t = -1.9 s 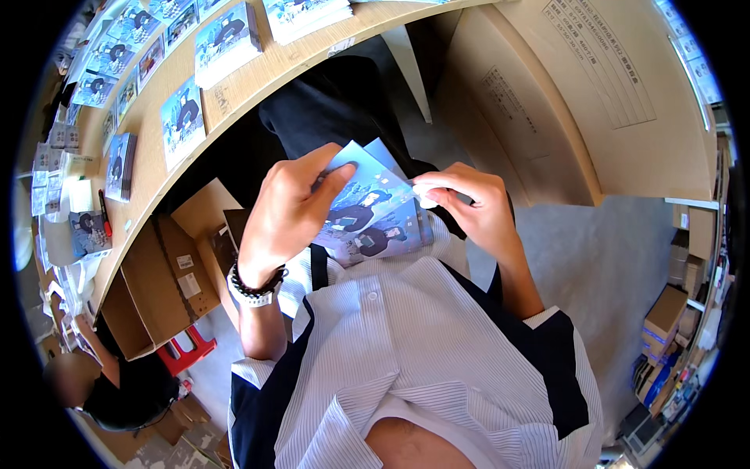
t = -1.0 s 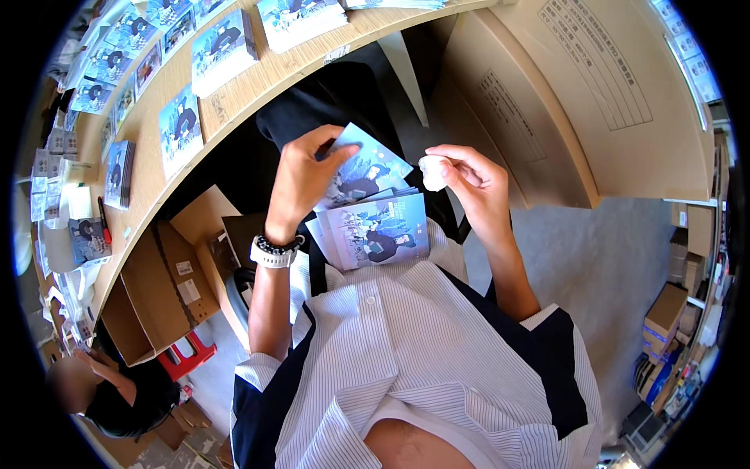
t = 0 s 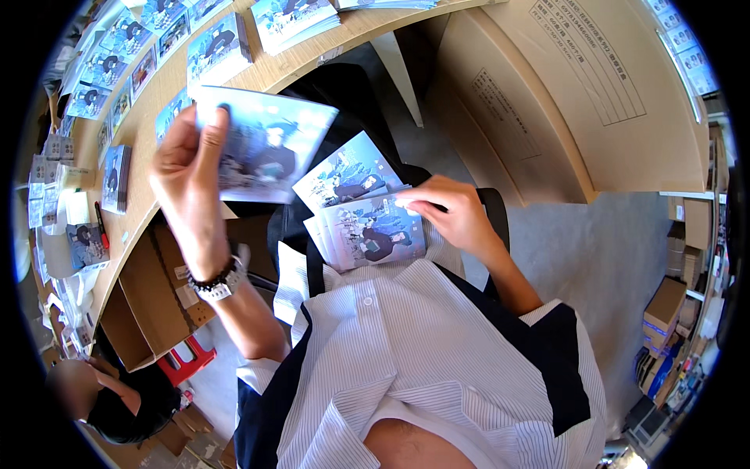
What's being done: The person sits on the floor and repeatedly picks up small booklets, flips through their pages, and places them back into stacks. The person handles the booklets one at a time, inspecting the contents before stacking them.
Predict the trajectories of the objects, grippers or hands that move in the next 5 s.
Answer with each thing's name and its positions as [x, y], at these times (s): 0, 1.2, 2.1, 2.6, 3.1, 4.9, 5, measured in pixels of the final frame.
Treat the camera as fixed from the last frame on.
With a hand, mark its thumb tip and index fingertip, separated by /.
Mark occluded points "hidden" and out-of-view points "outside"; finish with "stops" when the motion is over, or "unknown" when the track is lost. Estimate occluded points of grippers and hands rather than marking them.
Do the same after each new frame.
white tissue wad: [409, 206] [387, 155] [448, 174] [441, 175] [404, 167] [435, 174] [437, 177]
stack of blue illustrated cards: [369, 229] [369, 229] [379, 229] [372, 231] [354, 232] [166, 146] [166, 146]
stack of blue illustrated cards: [116, 178] [116, 178] [116, 178] [116, 178] [116, 178] [116, 184] [93, 194]
left hand: [223, 115]/[225, 101] [375, 175]/[368, 160] [370, 223]/[367, 193] [380, 232]/[347, 206] [357, 242]/[325, 219] [110, 176]/[114, 175] [93, 197]/[97, 191]
right hand: [411, 206]/[402, 196] [394, 156]/[386, 135] [453, 171]/[447, 157] [443, 170]/[437, 158] [405, 163]/[397, 150] [438, 168]/[434, 155] [442, 172]/[435, 159]

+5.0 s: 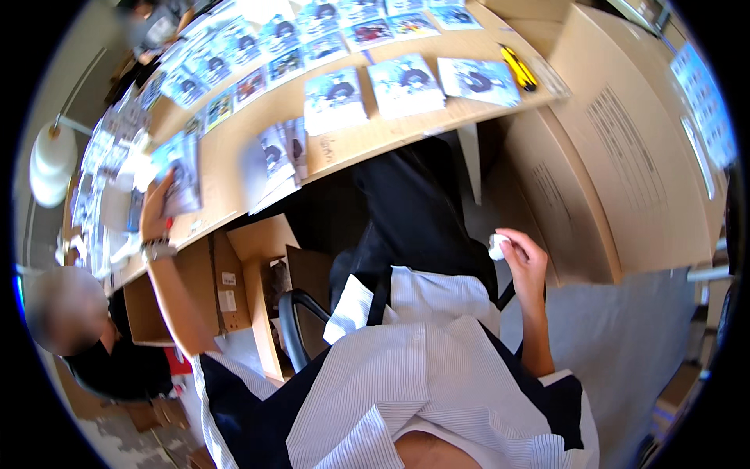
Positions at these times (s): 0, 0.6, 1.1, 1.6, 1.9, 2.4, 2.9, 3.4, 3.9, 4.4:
white tissue wad: [497, 246] [484, 257] [479, 260] [473, 255] [457, 261] [487, 258] [471, 257] [474, 235] [465, 242] [492, 240]
stack of blue illustrated cards: [177, 174] [432, 276] [427, 267] [421, 258] [421, 258] [421, 258] [425, 267] [440, 274] stops
blue illustrated card: hidden hidden hidden hidden hidden hidden hidden [449, 253] [418, 235] hidden
left hand: [176, 176]/[180, 174] [423, 285]/[421, 236] [444, 293]/[440, 267] [442, 277]/[441, 273] [437, 273]/[434, 272] [415, 265]/[411, 264] [436, 279]/[433, 263] [441, 255]/[442, 248] [394, 219]/[394, 218] [431, 269]/[433, 260]
right hand: [501, 242]/[498, 231] [488, 252]/[483, 241] [482, 258]/[477, 245] [475, 255]/[475, 239] [459, 259]/[454, 245] [487, 256]/[485, 244] [473, 255]/[468, 242] [475, 237]/[474, 221] [466, 243]/[462, 230] [495, 239]/[493, 224]

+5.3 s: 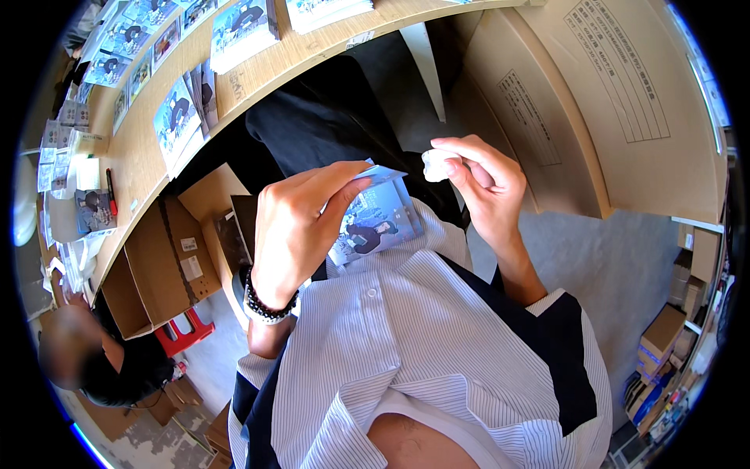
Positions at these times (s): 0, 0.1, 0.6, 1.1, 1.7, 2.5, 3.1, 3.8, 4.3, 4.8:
white tissue wad: [437, 165] [425, 160] [394, 165] [443, 186] [439, 177] [399, 176] [413, 199] [405, 242] [445, 209] [427, 191]
blue illustrated card: [373, 177] [378, 181] [383, 193] [342, 207] [378, 225] hidden hidden hidden hidden hidden
blue illustrated card: hidden hidden hidden hidden hidden [374, 203] [386, 216] [380, 250] [314, 216] [370, 224]
left hand: [365, 187]/[364, 173] [370, 188]/[370, 177] [371, 187]/[370, 180] [321, 190]/[319, 187] [359, 187]/[356, 178] [361, 186]/[363, 180] [374, 204]/[376, 198] [382, 250]/[375, 242] [266, 181]/[269, 184] [348, 215]/[340, 201]
right hand: [440, 165]/[436, 141] [429, 161]/[423, 135] [399, 162]/[388, 141] [446, 184]/[440, 171] [443, 173]/[437, 158] [405, 172]/[395, 154] [418, 198]/[412, 177] [412, 244]/[398, 219] [450, 207]/[445, 186] [433, 190]/[426, 166]

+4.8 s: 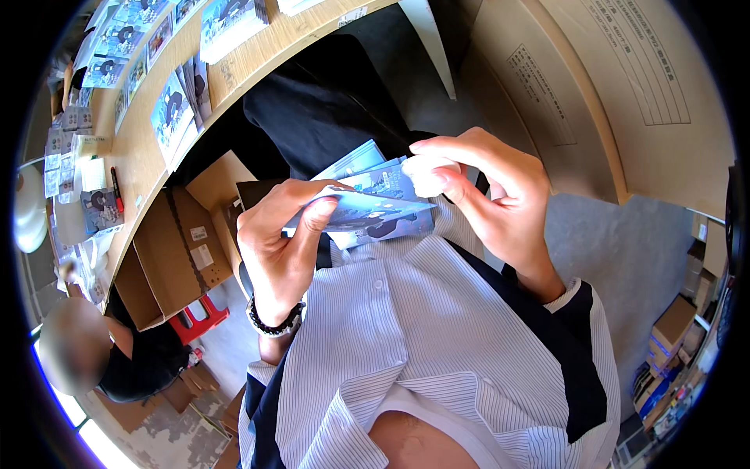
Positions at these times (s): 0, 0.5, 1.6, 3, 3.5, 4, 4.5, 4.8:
white tissue wad: [425, 175] [448, 172] [419, 212] [361, 210] [375, 192] [383, 191] [396, 179] [388, 186]
blue illustrated card: [366, 211] [381, 216] [331, 215] [349, 217] [359, 210] [371, 211] stops
left hand: [341, 203]/[333, 187] [370, 205]/[369, 196] [272, 244]/[284, 212] [354, 219]/[343, 202] [351, 215]/[347, 198] [367, 216]/[361, 197] [368, 212]/[363, 195] [368, 210]/[361, 192]
right hand: [432, 174]/[423, 148] [452, 170]/[443, 146] [420, 212]/[401, 176] [378, 217]/[359, 197] [386, 196]/[364, 174] [394, 194]/[376, 176] [402, 176]/[382, 158] [395, 190]/[378, 170]

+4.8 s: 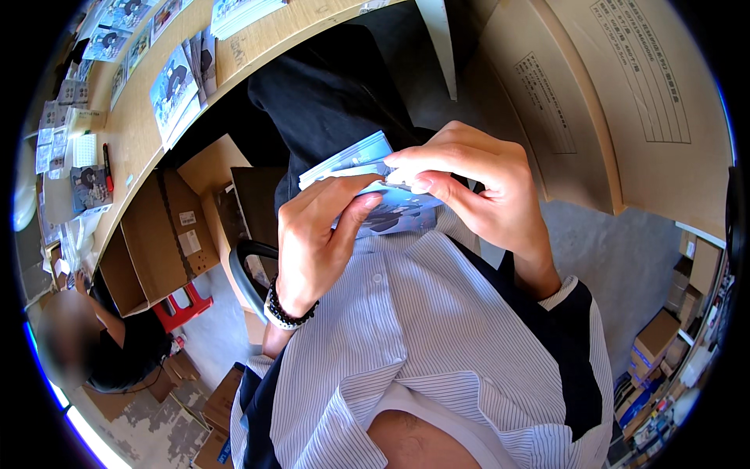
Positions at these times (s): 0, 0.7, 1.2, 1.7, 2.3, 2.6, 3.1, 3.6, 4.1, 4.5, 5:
white tissue wad: [405, 177] [405, 174] [448, 155] [450, 151] [439, 152] [444, 149] [466, 140] [447, 186] [441, 188] [430, 186] [412, 221]
stack of blue illustrated cards: [361, 170] [361, 170] [361, 170] [361, 170] [383, 194] [377, 198] [386, 197] [391, 193] [387, 190] [384, 191] [378, 197]
left hand: [378, 201]/[372, 182] [373, 196]/[368, 177] [374, 190]/[374, 172] [363, 166]/[361, 164] [375, 163]/[356, 139] [367, 163]/[354, 160] [375, 184]/[358, 168] [390, 201]/[385, 178] [406, 203]/[395, 197] [403, 201]/[392, 194] [241, 133]/[247, 147]
right hand: [411, 183]/[398, 160] [412, 177]/[398, 157] [448, 149]/[437, 134] [450, 145]/[441, 133] [439, 148]/[430, 134] [444, 144]/[435, 131] [468, 132]/[459, 120] [449, 183]/[440, 168] [445, 183]/[437, 169] [433, 185]/[427, 167] [419, 227]/[409, 214]

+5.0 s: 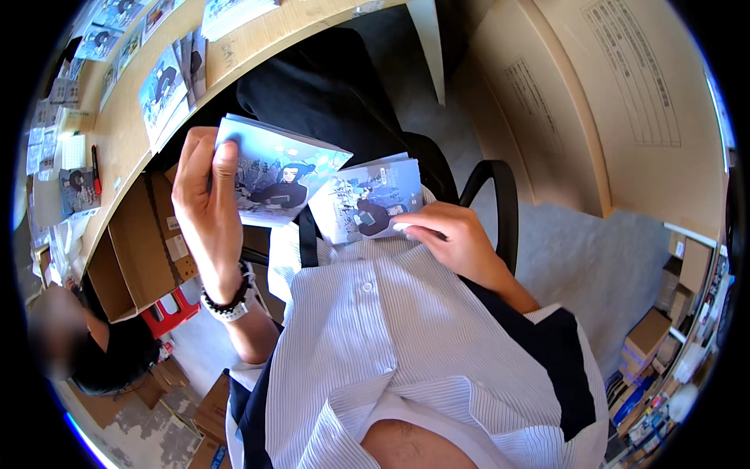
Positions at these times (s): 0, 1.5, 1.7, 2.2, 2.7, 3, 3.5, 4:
white tissue wad: [402, 225] [441, 176] [425, 183] [417, 200] [408, 192] [405, 200] [401, 200] [417, 218]
left hand: [231, 138]/[237, 151] [368, 194]/[378, 156] [384, 206]/[378, 165] [382, 201]/[376, 168] [388, 211]/[375, 201] [385, 207]/[370, 202] [379, 202]/[364, 201] [163, 150]/[182, 146]
right hand: [409, 232]/[399, 219] [438, 173]/[431, 158] [427, 180]/[420, 166] [416, 199]/[409, 185] [413, 192]/[406, 175] [408, 200]/[401, 183] [404, 201]/[399, 180] [424, 211]/[419, 198]

